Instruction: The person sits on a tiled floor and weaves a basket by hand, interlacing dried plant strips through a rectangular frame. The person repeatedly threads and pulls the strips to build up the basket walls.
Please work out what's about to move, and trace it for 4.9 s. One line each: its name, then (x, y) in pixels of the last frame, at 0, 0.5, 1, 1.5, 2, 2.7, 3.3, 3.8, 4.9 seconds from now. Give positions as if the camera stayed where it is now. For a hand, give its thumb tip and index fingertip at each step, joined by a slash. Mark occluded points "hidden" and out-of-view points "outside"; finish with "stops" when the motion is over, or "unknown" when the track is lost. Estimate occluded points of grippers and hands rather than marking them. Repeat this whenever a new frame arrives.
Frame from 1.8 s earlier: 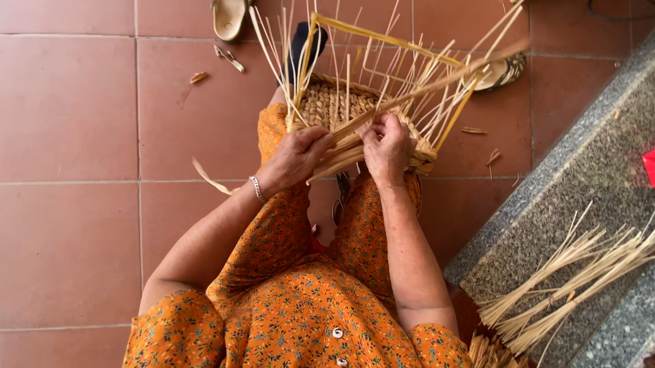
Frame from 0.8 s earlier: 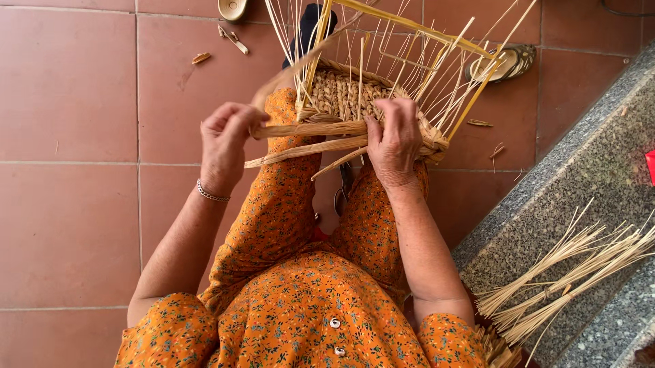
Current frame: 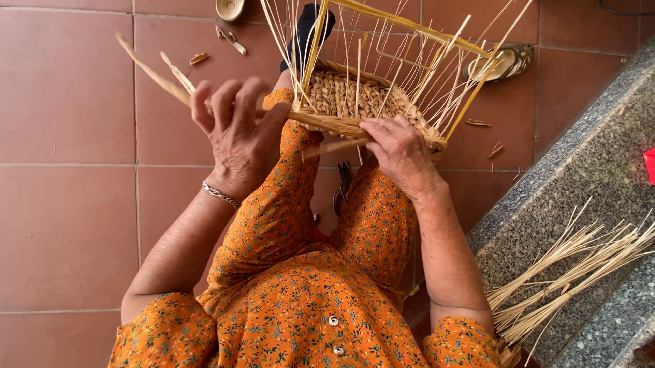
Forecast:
woven basket with yellow rectangular frame: (377, 84) (378, 83) (377, 85) (378, 88) (380, 90) (391, 80) (397, 76) (398, 68) (399, 71)
dried plant strip: (281, 114) (268, 63) (256, 76) (253, 90) (275, 123) (324, 119) (332, 117) (314, 111) (278, 113)
dried plant strip: (189, 92) (242, 130) (235, 171) (288, 196) (290, 194) (302, 188) (309, 193) (304, 191) (203, 111)
left hand: (277, 109)/(287, 106) (348, 122)/(343, 121) (360, 141)/(359, 142) (321, 123)/(316, 111) (302, 126)/(286, 124) (309, 115)/(295, 119) (318, 118)/(305, 122) (327, 140)/(318, 121) (366, 98)/(352, 85)
right hand: (366, 145)/(361, 127) (375, 122)/(376, 118) (368, 123)/(369, 119) (362, 126)/(364, 126) (367, 117)/(375, 114) (453, 130)/(456, 127) (386, 101)/(388, 102) (384, 93)/(388, 84) (381, 110)/(378, 100)

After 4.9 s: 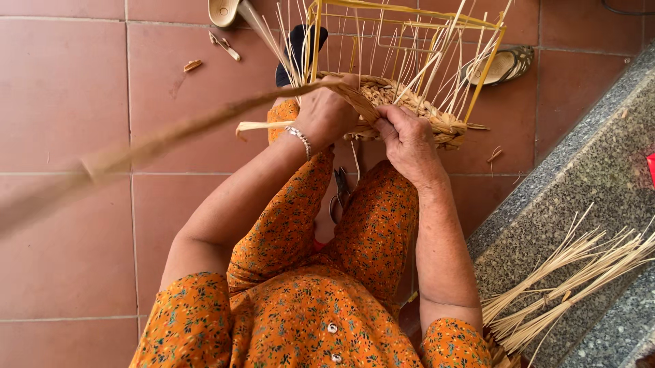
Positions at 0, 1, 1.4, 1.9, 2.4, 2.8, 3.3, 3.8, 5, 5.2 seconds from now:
woven basket with yellow rectangular frame: (394, 82) (393, 86) (395, 85) (395, 85) (394, 88) (393, 83) (393, 83) (392, 84) (359, 123) (348, 117)
dried plant strip: (271, 125) (298, 172) (337, 149) (323, 155) (236, 157) (225, 156) (321, 141) (286, 175) (262, 178) (252, 164)
dried plant strip: (194, 125) (222, 90) (202, 116) (232, 136) (239, 127) (266, 61) (262, 103) (261, 110) (231, 192) (223, 188)
left hand: (361, 108)/(347, 95) (302, 114)/(312, 108) (318, 143)/(321, 137) (320, 147)/(312, 120) (315, 131)/(317, 127) (316, 101)/(299, 92) (337, 136)/(339, 135) (322, 129)/(300, 114) (274, 135)/(268, 136) (258, 126)/(256, 130)
right hand: (375, 121)/(372, 112) (355, 123)/(361, 122) (360, 123)/(363, 122) (359, 115)/(377, 93) (345, 136)/(345, 126) (351, 120)/(351, 117) (345, 118)/(344, 117) (333, 120)/(342, 121) (476, 295)/(480, 295) (468, 347)/(473, 351)

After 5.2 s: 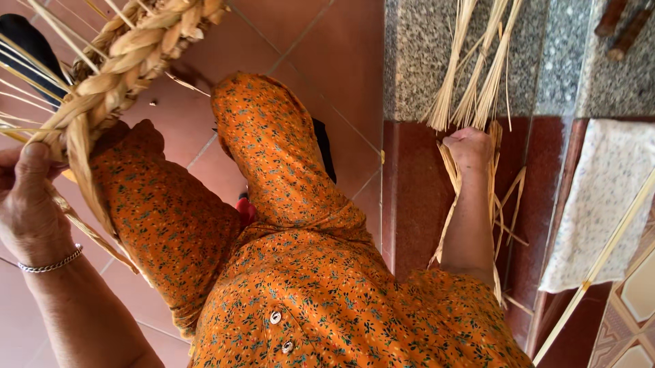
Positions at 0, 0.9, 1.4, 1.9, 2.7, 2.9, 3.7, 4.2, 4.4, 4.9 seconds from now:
woven basket with yellow rectangular frame: (113, 51) outside outside outside outside outside outside outside outside outside
long dried plant strip: (476, 174) (322, 86) outside outside (81, 7) outside outside outside outside outside
dried plant strip: (90, 189) (114, 129) (110, 182) (115, 175) (105, 75) (111, 73) hidden hidden hidden hidden
dried plant strip: (92, 233) (44, 140) (9, 153) (5, 142) (3, 148) outside hidden hidden hidden hidden
left hand: (38, 155)/(45, 160) (81, 132)/(26, 122) outside outside (85, 46)/(65, 51) (65, 64)/(38, 50) outside outside outside outside/(3, 101)
right hand: (442, 135)/(448, 134) (309, 60)/(302, 51) (107, 55)/(98, 48) (64, 32)/(57, 22) (73, 29)/(70, 19) (62, 14)/(55, 3) (50, 43)/(34, 32) (41, 34)/(42, 31) (46, 34)/(66, 33) (26, 42)/(32, 31)

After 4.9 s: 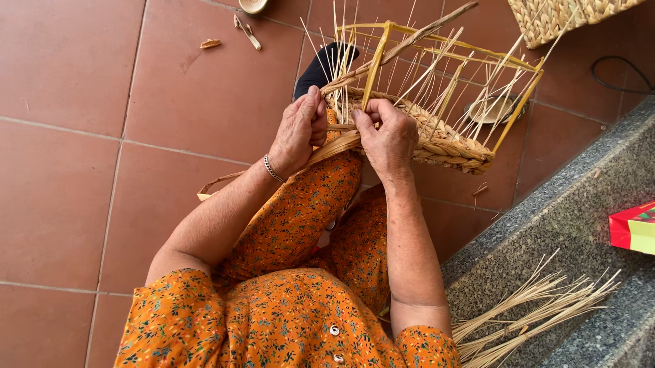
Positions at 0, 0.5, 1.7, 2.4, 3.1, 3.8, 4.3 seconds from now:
woven basket with yellow rectangular frame: (430, 102) (432, 105) (435, 96) (420, 75) (353, 117) (342, 115) (347, 118)
long dried plant strip: (363, 70) (252, 109) (319, 106) (410, 63) (339, 110) (340, 99) (342, 98)
left hand: (314, 88)/(319, 113) (258, 82)/(270, 93) (315, 96)/(319, 79) (298, 74)/(286, 59) (266, 117)/(255, 101) (401, 174)/(401, 175) (413, 158)/(416, 162)
right hand: (356, 111)/(365, 113) (359, 117)/(375, 96) (381, 109)/(383, 110) (526, 127)/(525, 118) (429, 166)/(440, 154) (416, 168)/(419, 167) (415, 169)/(418, 167)

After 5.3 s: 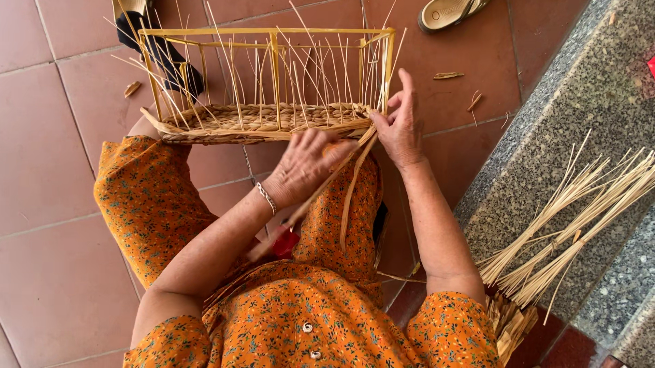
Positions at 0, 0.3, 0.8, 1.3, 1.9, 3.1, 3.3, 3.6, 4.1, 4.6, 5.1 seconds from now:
long dried plant strip: (251, 134) (248, 133) (239, 135) (237, 134) (227, 172) (227, 170) (221, 132) (242, 66) (231, 110) (229, 120) (223, 131)
left hand: (322, 158)/(354, 140) (338, 192)/(356, 183) (318, 108)/(318, 93) (365, 108)/(359, 104) (347, 150)/(346, 116) (300, 157)/(302, 149) (298, 121)/(306, 118) (332, 122)/(339, 112) (333, 116)/(344, 119) (292, 126)/(291, 115) (292, 142)/(295, 120)
right hand: (368, 106)/(394, 66) (364, 104)/(358, 100) (364, 124)/(356, 113) (364, 118)/(362, 110) (361, 115)/(357, 117) (350, 105)/(343, 98) (350, 130)/(342, 116) (353, 117)/(351, 112) (345, 108)/(345, 105) (338, 119)/(345, 120) (334, 98)/(342, 92)

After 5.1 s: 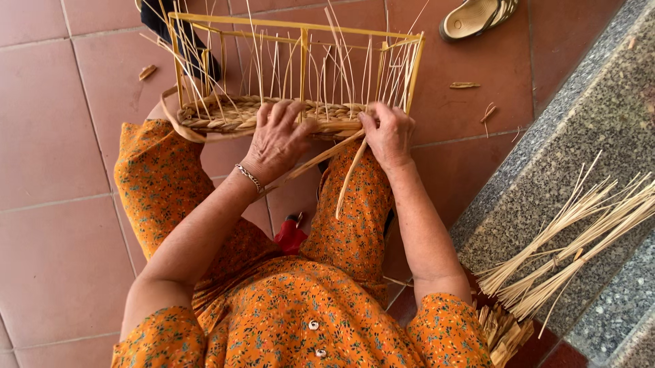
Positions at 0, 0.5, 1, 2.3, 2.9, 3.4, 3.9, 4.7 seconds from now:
long dried plant strip: (241, 126) (240, 124) (230, 146) (220, 189) (230, 186) (220, 185) (254, 47) (223, 79)
left hand: (307, 142)/(314, 120) (336, 144)/(342, 138) (352, 118)/(349, 106) (310, 142)/(311, 141) (308, 166)/(307, 151) (292, 165)/(294, 151) (318, 116)/(322, 110) (302, 126)/(307, 98)
right hand: (354, 102)/(363, 96) (354, 104)/(348, 96) (355, 120)/(355, 112) (345, 108)/(352, 113) (346, 99)/(340, 100) (344, 119)/(339, 109) (345, 117)/(342, 110) (331, 116)/(330, 113)

